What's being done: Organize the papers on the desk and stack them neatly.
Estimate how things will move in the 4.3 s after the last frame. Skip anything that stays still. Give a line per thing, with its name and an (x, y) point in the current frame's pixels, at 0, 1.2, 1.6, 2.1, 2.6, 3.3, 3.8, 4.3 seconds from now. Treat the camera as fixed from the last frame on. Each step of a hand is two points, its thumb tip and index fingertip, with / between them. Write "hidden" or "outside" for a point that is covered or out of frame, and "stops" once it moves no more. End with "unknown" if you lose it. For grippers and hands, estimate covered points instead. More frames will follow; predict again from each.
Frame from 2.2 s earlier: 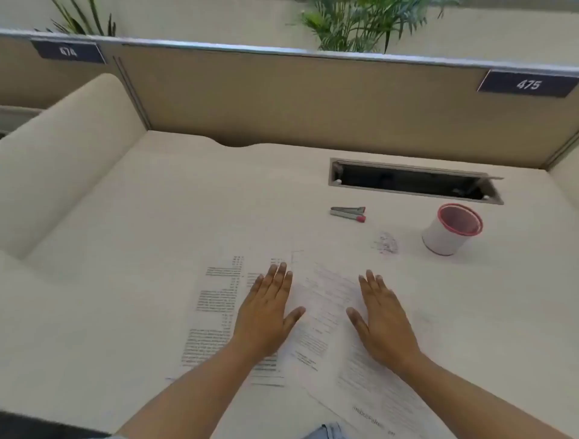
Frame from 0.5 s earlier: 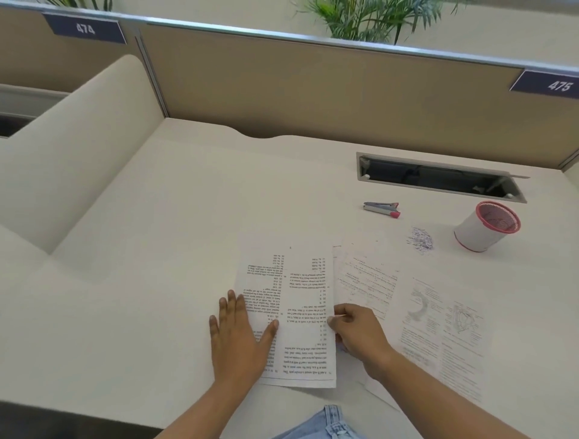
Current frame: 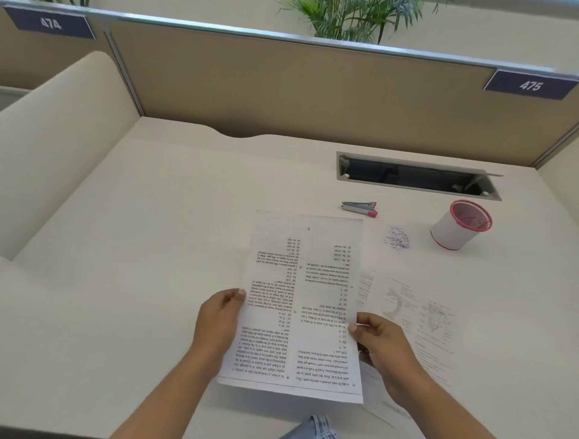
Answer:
two-column printed sheet: (298, 305) (339, 324) (355, 322) (388, 333) (398, 316) (406, 317) (414, 321) (413, 319)
printed sheet with diagrams: (419, 339) (436, 340) (449, 330) hidden hidden hidden hidden hidden
exam paper sheets with heading: (366, 294) (366, 294) (366, 294) (366, 294) (366, 294) (337, 310) stops
left hand: (242, 291)/(245, 291) (294, 321)/(301, 317) (306, 316)/(313, 311) (348, 316)/(337, 306) (322, 293)/(292, 288) (323, 298)/(285, 277) (319, 293)/(294, 286) (329, 292)/(289, 277)
right hand: (351, 327)/(342, 322) (416, 348)/(451, 323) (434, 327)/(426, 321) (455, 302)/(425, 312) (443, 319)/(437, 304) (452, 324)/(446, 310) (459, 327)/(455, 314) (460, 326)/(454, 312)

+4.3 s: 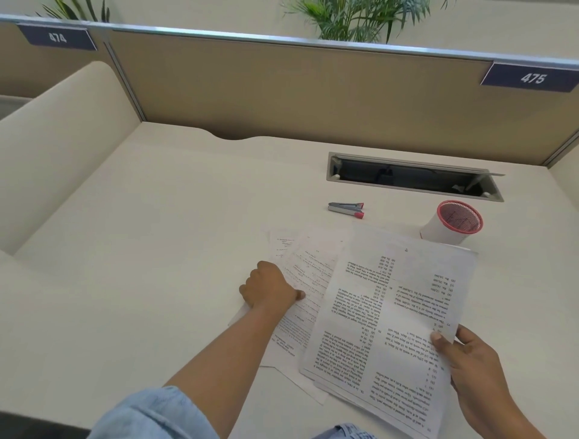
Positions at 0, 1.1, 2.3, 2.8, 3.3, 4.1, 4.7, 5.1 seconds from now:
two-column printed sheet: (388, 324) (398, 314) hidden hidden hidden hidden hidden hidden
exam paper sheets with heading: (304, 310) (250, 220) (364, 255) (378, 230) (368, 241) (360, 246) (371, 209) (377, 206)
left hand: (305, 294)/(266, 277) (210, 228)/(207, 222) (308, 261)/(285, 227) (321, 243)/(324, 230) (328, 214)/(330, 215) (333, 236)/(331, 228) (339, 226)/(340, 218) (336, 232)/(340, 218)
right hand: (433, 333)/(428, 317) (437, 322)/(432, 307) (409, 268)/(385, 264) (392, 264)/(385, 249) (401, 266)/(400, 247) (392, 269)/(392, 247) (404, 260)/(409, 226) (389, 264)/(398, 232)

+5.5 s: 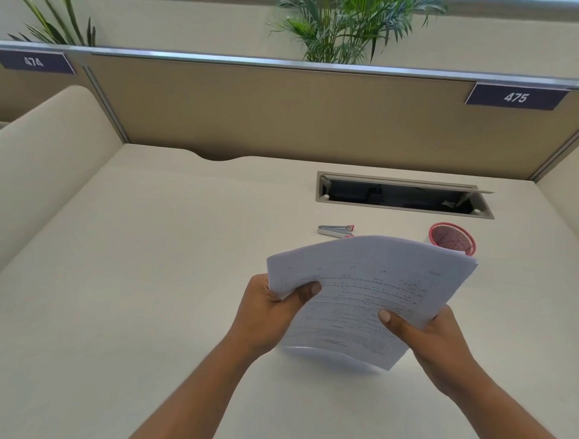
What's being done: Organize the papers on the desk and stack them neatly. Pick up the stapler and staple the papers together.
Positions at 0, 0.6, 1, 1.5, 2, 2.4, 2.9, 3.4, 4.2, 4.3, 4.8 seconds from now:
exam paper sheets with heading: (357, 299) (345, 300) (320, 324) (310, 329) (312, 324) (311, 327) (310, 335) (308, 339) (310, 339) (309, 339) (311, 334)
small grey and pink stapler: (336, 231) (336, 231) (336, 231) (336, 231) (334, 227) (337, 215) (303, 255) (294, 266) (291, 268) (294, 267) (332, 228)
left hand: (317, 282)/(321, 264) (304, 273)/(308, 263) (283, 266)/(287, 265) (280, 275)/(285, 269) (277, 275)/(285, 269) (278, 276)/(286, 270) (279, 277)/(284, 271) (279, 278)/(285, 272) (281, 276)/(287, 272) stops
right hand: (383, 313)/(383, 285) (374, 305)/(365, 295) (348, 325)/(343, 317) (352, 244)/(358, 229) (343, 235)/(347, 223) (338, 209)/(338, 202) (293, 268)/(287, 251) (284, 277)/(279, 263) (282, 274)/(283, 268) (285, 277)/(282, 266) (329, 237)/(325, 222)

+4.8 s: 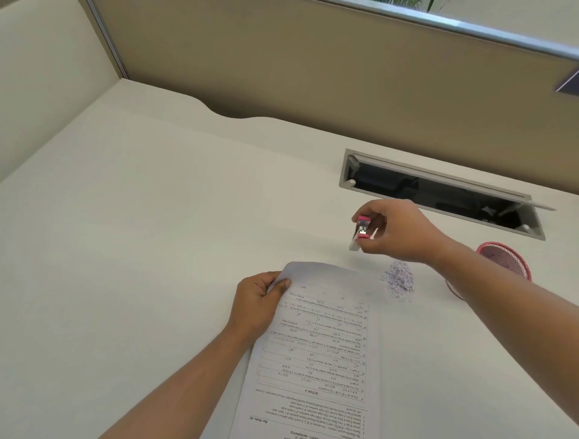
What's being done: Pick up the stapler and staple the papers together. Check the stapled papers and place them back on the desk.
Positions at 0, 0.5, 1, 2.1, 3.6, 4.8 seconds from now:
exam paper sheets with heading: (314, 353) (316, 346) (316, 341) outside outside outside
left hand: (287, 280)/(295, 278) (287, 280)/(296, 278) (288, 279)/(296, 275) outside outside (316, 378)/(363, 422)
right hand: (355, 242)/(353, 222) (371, 237)/(370, 219) (373, 229)/(384, 211) outside outside (428, 385)/(474, 343)

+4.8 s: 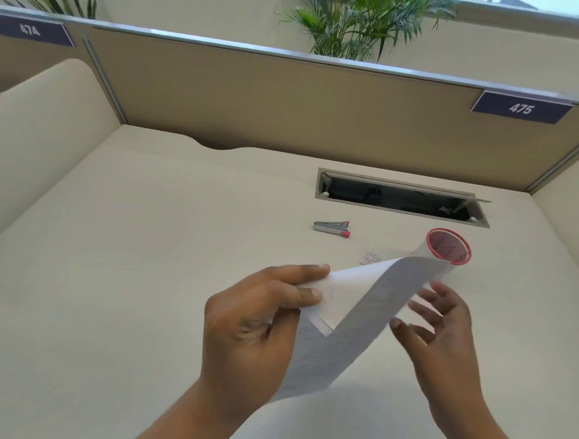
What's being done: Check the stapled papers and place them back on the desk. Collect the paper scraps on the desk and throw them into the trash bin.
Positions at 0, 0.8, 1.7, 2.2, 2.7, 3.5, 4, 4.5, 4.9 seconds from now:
exam paper sheets with heading: (344, 321) (278, 264) (264, 209) stops
pile of tiny paper scraps: (370, 259) (370, 259) (370, 259) (370, 259) (370, 259) (373, 265) (364, 268) stops
left hand: (290, 285)/(315, 294) (241, 290)/(238, 284) (230, 221)/(214, 208) (232, 240)/(217, 238) (317, 279)/(295, 257) (318, 291)/(297, 269) stops
right hand: (384, 322)/(413, 287) (313, 295)/(304, 282) (289, 233)/(285, 231) (290, 250)/(301, 245) (351, 300)/(353, 299) (374, 275)/(379, 251) (376, 268)/(368, 267) stops

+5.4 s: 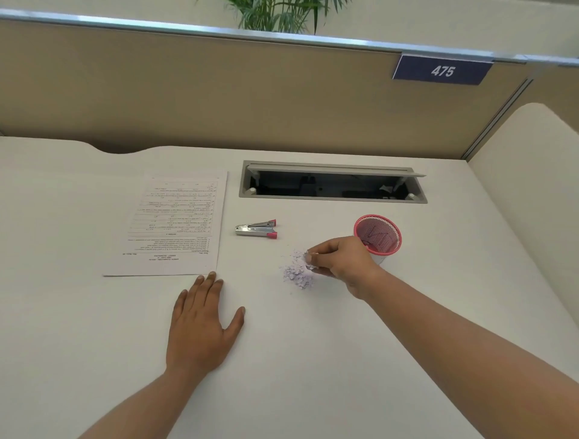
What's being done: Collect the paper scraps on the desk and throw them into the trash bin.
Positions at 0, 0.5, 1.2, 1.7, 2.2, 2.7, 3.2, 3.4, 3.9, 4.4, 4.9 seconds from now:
pile of tiny paper scraps: (299, 273) (299, 273) (299, 273) (299, 273) (299, 273) (299, 273) (295, 277) (296, 279) (298, 285) (298, 289) (297, 294)
pinch of tiny paper scraps: (308, 259) (361, 216) (368, 238) (370, 239) hidden hidden hidden hidden hidden hidden hidden
right hand: (305, 260)/(308, 258) (360, 214)/(359, 210) (383, 233)/(368, 225) (385, 236)/(369, 231) (384, 229)/(369, 225) (336, 228)/(325, 223) (289, 243)/(292, 227) (282, 259)/(279, 245) (292, 281)/(287, 268) (276, 281)/(275, 262) (291, 266)/(292, 246)

